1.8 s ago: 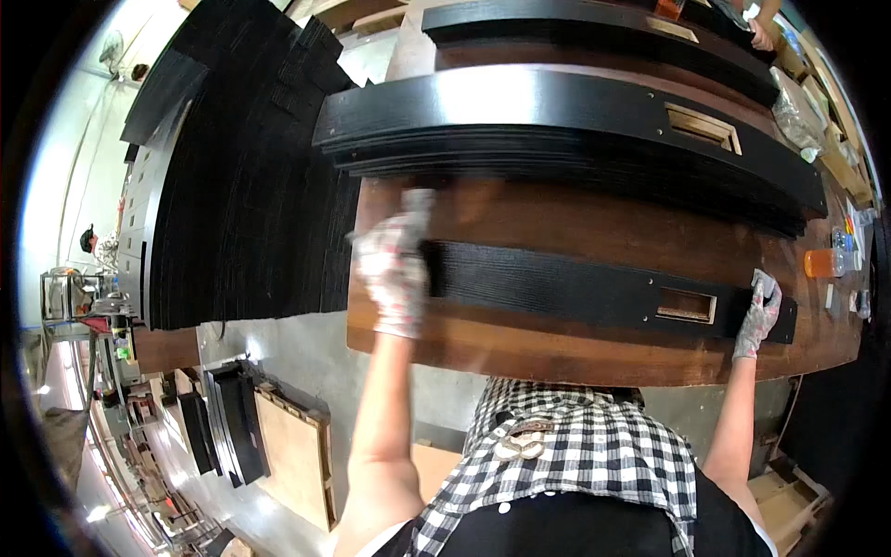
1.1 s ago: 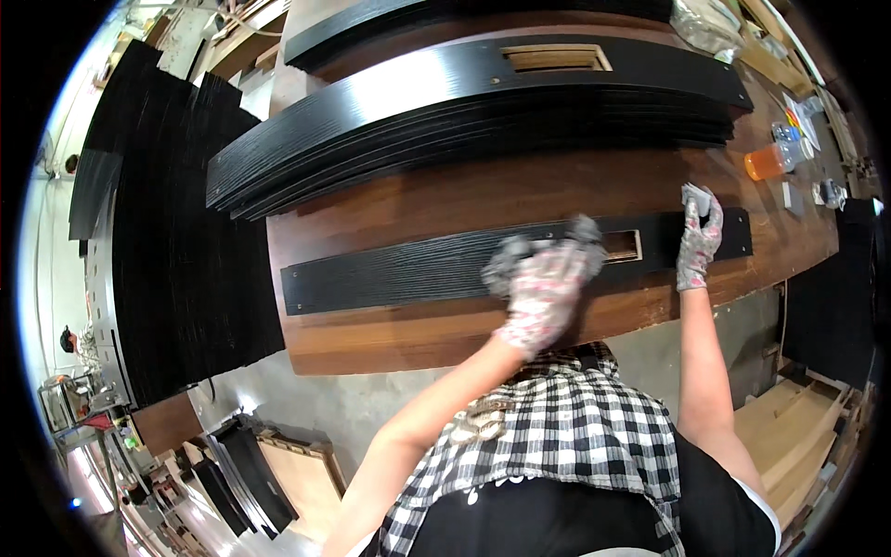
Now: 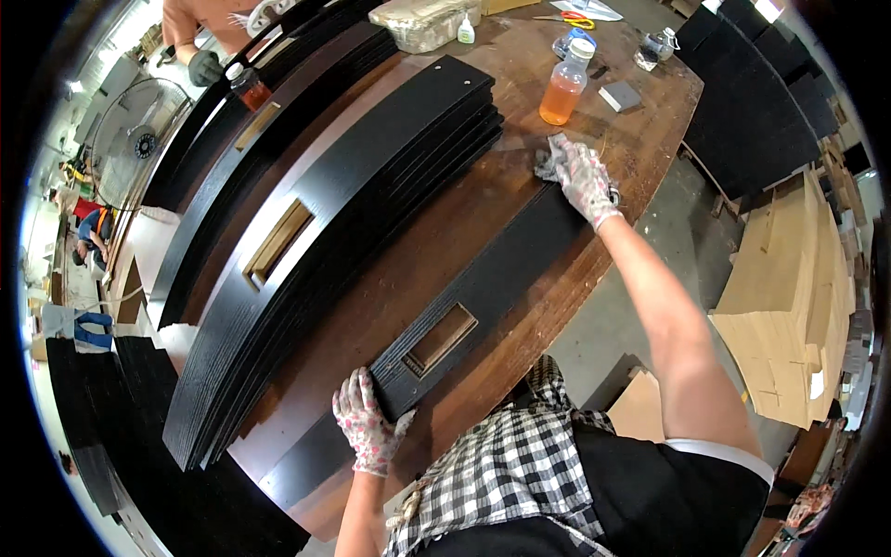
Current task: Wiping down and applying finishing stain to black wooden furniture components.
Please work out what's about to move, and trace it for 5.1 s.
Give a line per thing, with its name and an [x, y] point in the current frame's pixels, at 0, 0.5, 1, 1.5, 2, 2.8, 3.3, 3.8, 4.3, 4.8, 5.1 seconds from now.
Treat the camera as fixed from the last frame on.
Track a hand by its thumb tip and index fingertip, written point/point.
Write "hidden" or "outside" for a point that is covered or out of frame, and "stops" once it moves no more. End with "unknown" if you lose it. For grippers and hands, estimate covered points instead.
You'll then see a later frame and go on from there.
gray wiping rag: [553, 164] [588, 178] [431, 351] [431, 377] [470, 291] [524, 198] [561, 175] [570, 170] [406, 358] [427, 351] [283, 464]
small gray sanding sponge: hidden hidden hidden [466, 370] [491, 263] hidden hidden hidden [410, 327] [439, 246] [422, 267]
black board with rectangular cutout: [400, 376] [400, 376] [400, 376] [286, 372] [237, 303] stops
left hand: [416, 412]/[362, 371] [416, 418]/[365, 376] [406, 408]/[367, 366] [297, 419]/[239, 366] [258, 350]/[209, 296] [418, 401]/[375, 367] [393, 440]/[347, 401] [392, 437]/[347, 397] [415, 416]/[363, 385] [418, 379]/[400, 361] [293, 488]/[284, 483]
right hand: [554, 154]/[555, 139] [566, 162]/[557, 141] [430, 377]/[410, 358] [457, 395]/[455, 360] [488, 302]/[486, 258] [518, 207]/[517, 179] [564, 178]/[559, 149] [569, 177]/[566, 148] [420, 351]/[410, 316] [445, 260]/[438, 232] [428, 274]/[417, 256]

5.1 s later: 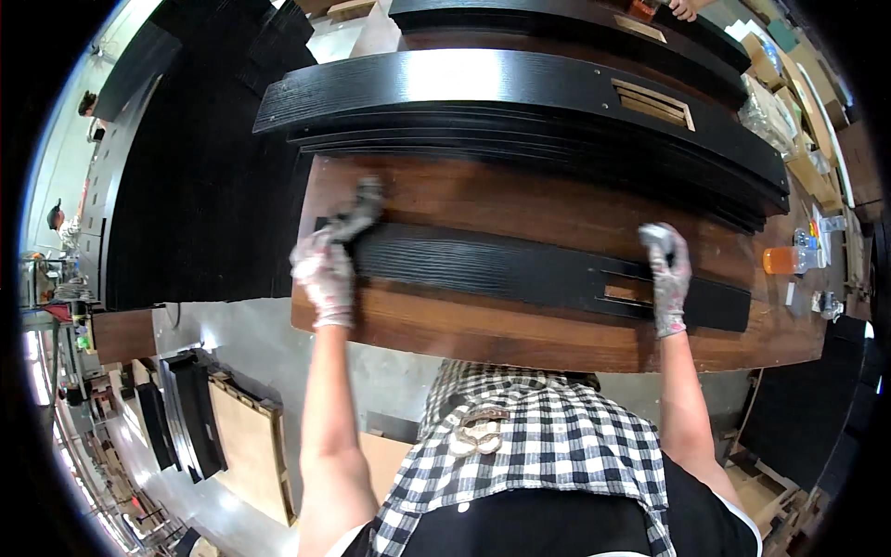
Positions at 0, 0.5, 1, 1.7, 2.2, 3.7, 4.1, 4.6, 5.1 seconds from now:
gray wiping rag: [356, 217] [502, 284] [502, 288] [495, 281] hidden [412, 241] [470, 253] [498, 238] [498, 272]
small gray sanding sponge: [653, 235] [507, 233] [330, 208] [329, 270] [386, 275] [463, 284] [568, 295] [547, 289] [601, 320]
left hand: [336, 244]/[334, 231] [479, 311]/[477, 291] [499, 306]/[493, 287] [506, 302]/[502, 283] [509, 301]/[504, 282] [381, 247]/[374, 254] [442, 246]/[435, 248] [486, 243]/[483, 222] [467, 307]/[490, 243]
right hand: [652, 244]/[657, 226] [505, 246]/[502, 225] [330, 219]/[327, 198] [333, 276]/[321, 262] [396, 283]/[370, 267] [458, 303]/[465, 270] [562, 293]/[572, 287] [535, 292]/[550, 282] [593, 322]/[611, 314]

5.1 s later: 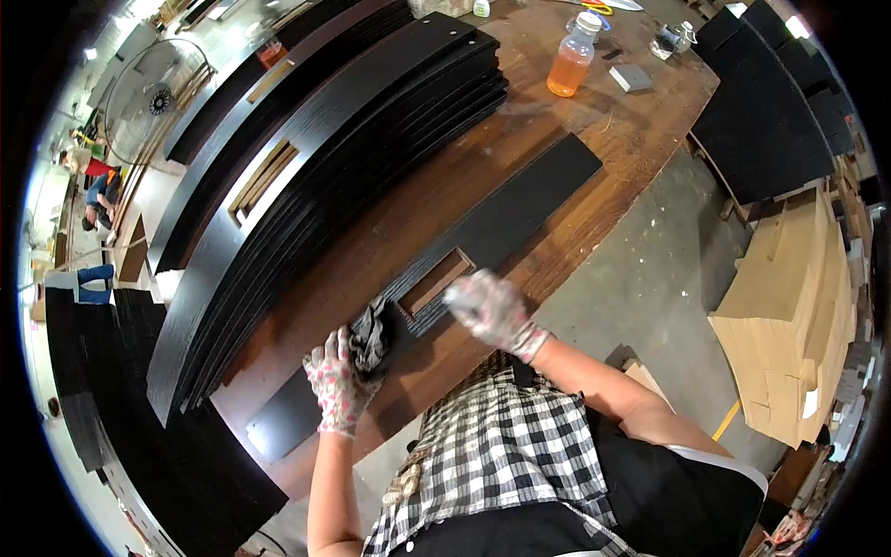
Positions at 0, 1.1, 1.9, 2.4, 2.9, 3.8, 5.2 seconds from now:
gray wiping rag: [368, 338] [358, 368] [370, 364] [368, 393] [379, 370] [428, 337] [507, 238]
small gray sanding sponge: [458, 297] [608, 176] [566, 146] [328, 354] [554, 149] [532, 168] [526, 166]
left hand: [376, 377]/[341, 329] [370, 401]/[333, 356] [378, 401]/[341, 352] [378, 400]/[355, 382] [384, 402]/[353, 373] [421, 368]/[393, 327] [496, 263]/[470, 221]
right hand: [455, 304]/[459, 286] [601, 174]/[609, 171] [563, 146]/[570, 140] [338, 358]/[341, 356] [551, 150]/[555, 150] [533, 173]/[530, 163] [535, 179]/[535, 157]

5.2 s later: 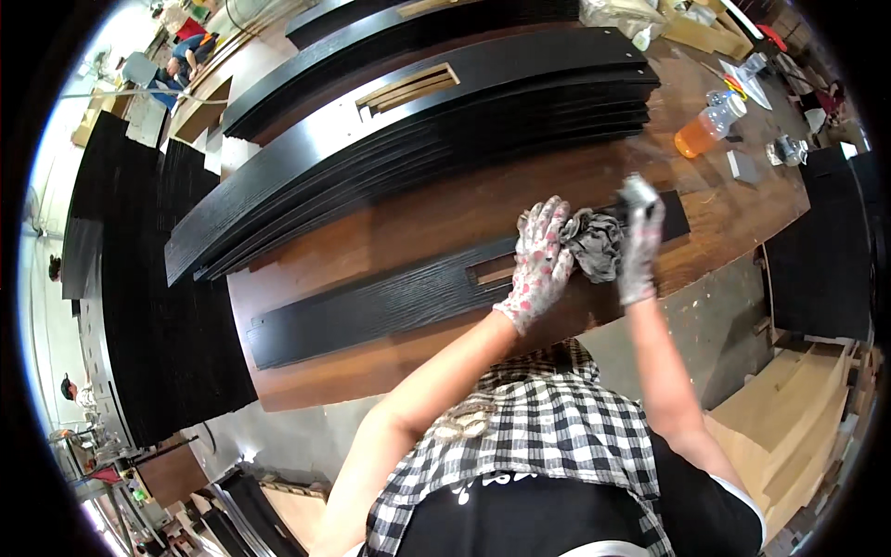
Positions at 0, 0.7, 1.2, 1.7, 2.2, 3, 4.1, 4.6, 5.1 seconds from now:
gray wiping rag: [594, 242] [625, 220] [673, 226] [693, 259] [695, 276] [657, 207] [420, 312] [424, 330] [446, 308]
small gray sanding sponge: [635, 191] [619, 176] [682, 193] [731, 233] [736, 248] [671, 168] [513, 221] [470, 243] [557, 226]
black board with rectangular cutout: [439, 287] [439, 287] [439, 287] [436, 267] [442, 284] [431, 293] stops
left hand: [574, 259]/[571, 211] [473, 315]/[461, 254] [461, 314]/[466, 251] [441, 298]/[449, 223] [457, 316]/[468, 259] [454, 320]/[456, 256] [424, 322]/[424, 297] [435, 345]/[425, 326] [446, 324]/[439, 285]
right hand: [638, 205]/[645, 187] [624, 195]/[622, 185] [682, 206]/[689, 192] [725, 243]/[737, 232] [727, 258]/[740, 246] [665, 176]/[666, 171] [513, 233]/[517, 214] [471, 257]/[469, 237] [554, 235]/[558, 217]

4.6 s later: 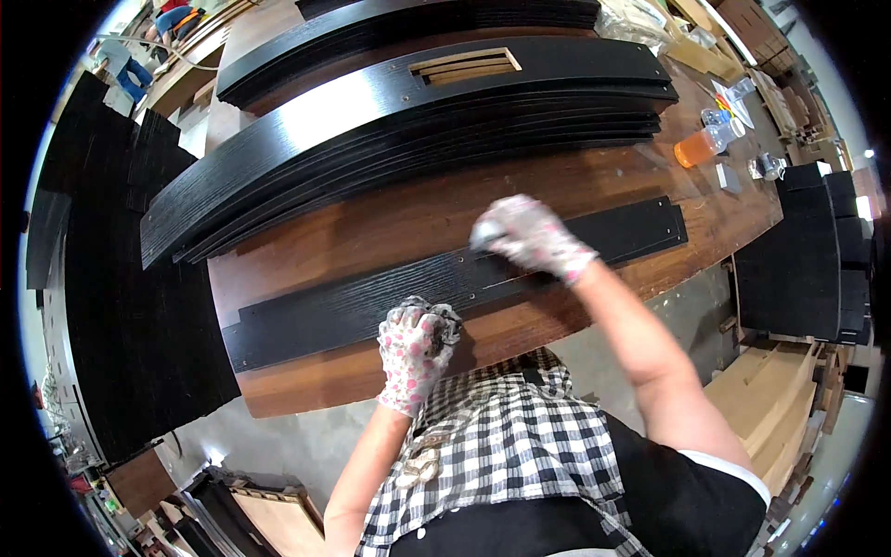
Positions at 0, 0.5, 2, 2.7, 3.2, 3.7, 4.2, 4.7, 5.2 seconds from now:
gray wiping rag: [437, 323] [459, 299] [427, 320] [428, 314] [439, 305] [451, 303] [469, 300] [306, 314] [257, 318]
small gray sanding sponge: [486, 233] [567, 221] [667, 199] [670, 207] [676, 244] [666, 248] [621, 262] [581, 277] [482, 315]
left hand: [449, 338]/[441, 318] [458, 316]/[454, 276] [438, 322]/[432, 295] [437, 316]/[431, 290] [448, 311]/[443, 280] [459, 305]/[453, 279] [474, 303]/[471, 274] [314, 310]/[302, 298] [265, 313]/[255, 304]
right hand: [487, 247]/[484, 227] [565, 229]/[568, 212] [661, 202]/[665, 195] [668, 211]/[670, 203] [671, 243]/[682, 239] [660, 247]/[669, 242] [611, 265]/[626, 254] [569, 277]/[584, 271] [473, 317]/[483, 300]

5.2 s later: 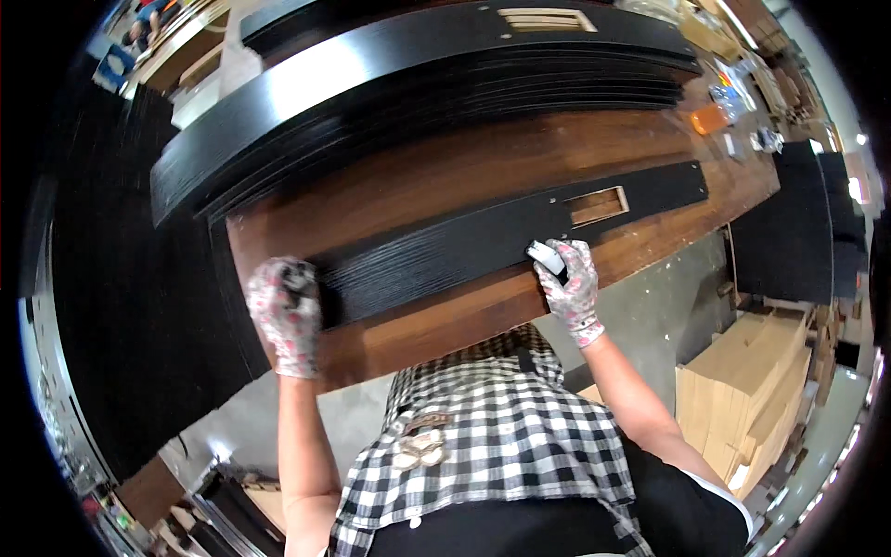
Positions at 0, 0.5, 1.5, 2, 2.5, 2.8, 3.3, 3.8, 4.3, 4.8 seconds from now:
gray wiping rag: [298, 280] [289, 285] [383, 301] [418, 329] [419, 303] [415, 301] [421, 304] hidden hidden hidden
small gray sanding sponge: [546, 258] [366, 320] [589, 182] [318, 274] [271, 336] [266, 344] [259, 311] [248, 310] [287, 351] [258, 339]
left hand: [306, 274]/[296, 264] [298, 286]/[284, 267] [385, 309]/[384, 275] [421, 327]/[418, 312] [439, 329]/[439, 303] [435, 326]/[436, 303] [435, 327]/[431, 305] [437, 316]/[431, 301] [444, 309]/[438, 304] [436, 310]/[429, 300]
right hand: [535, 261]/[547, 243] [370, 328]/[361, 315] [587, 186]/[593, 167] [317, 284]/[314, 262] [284, 340]/[259, 336] [277, 348]/[258, 343] [266, 315]/[249, 304] [255, 315]/[237, 302] [283, 349]/[281, 341] [262, 341]/[253, 338]

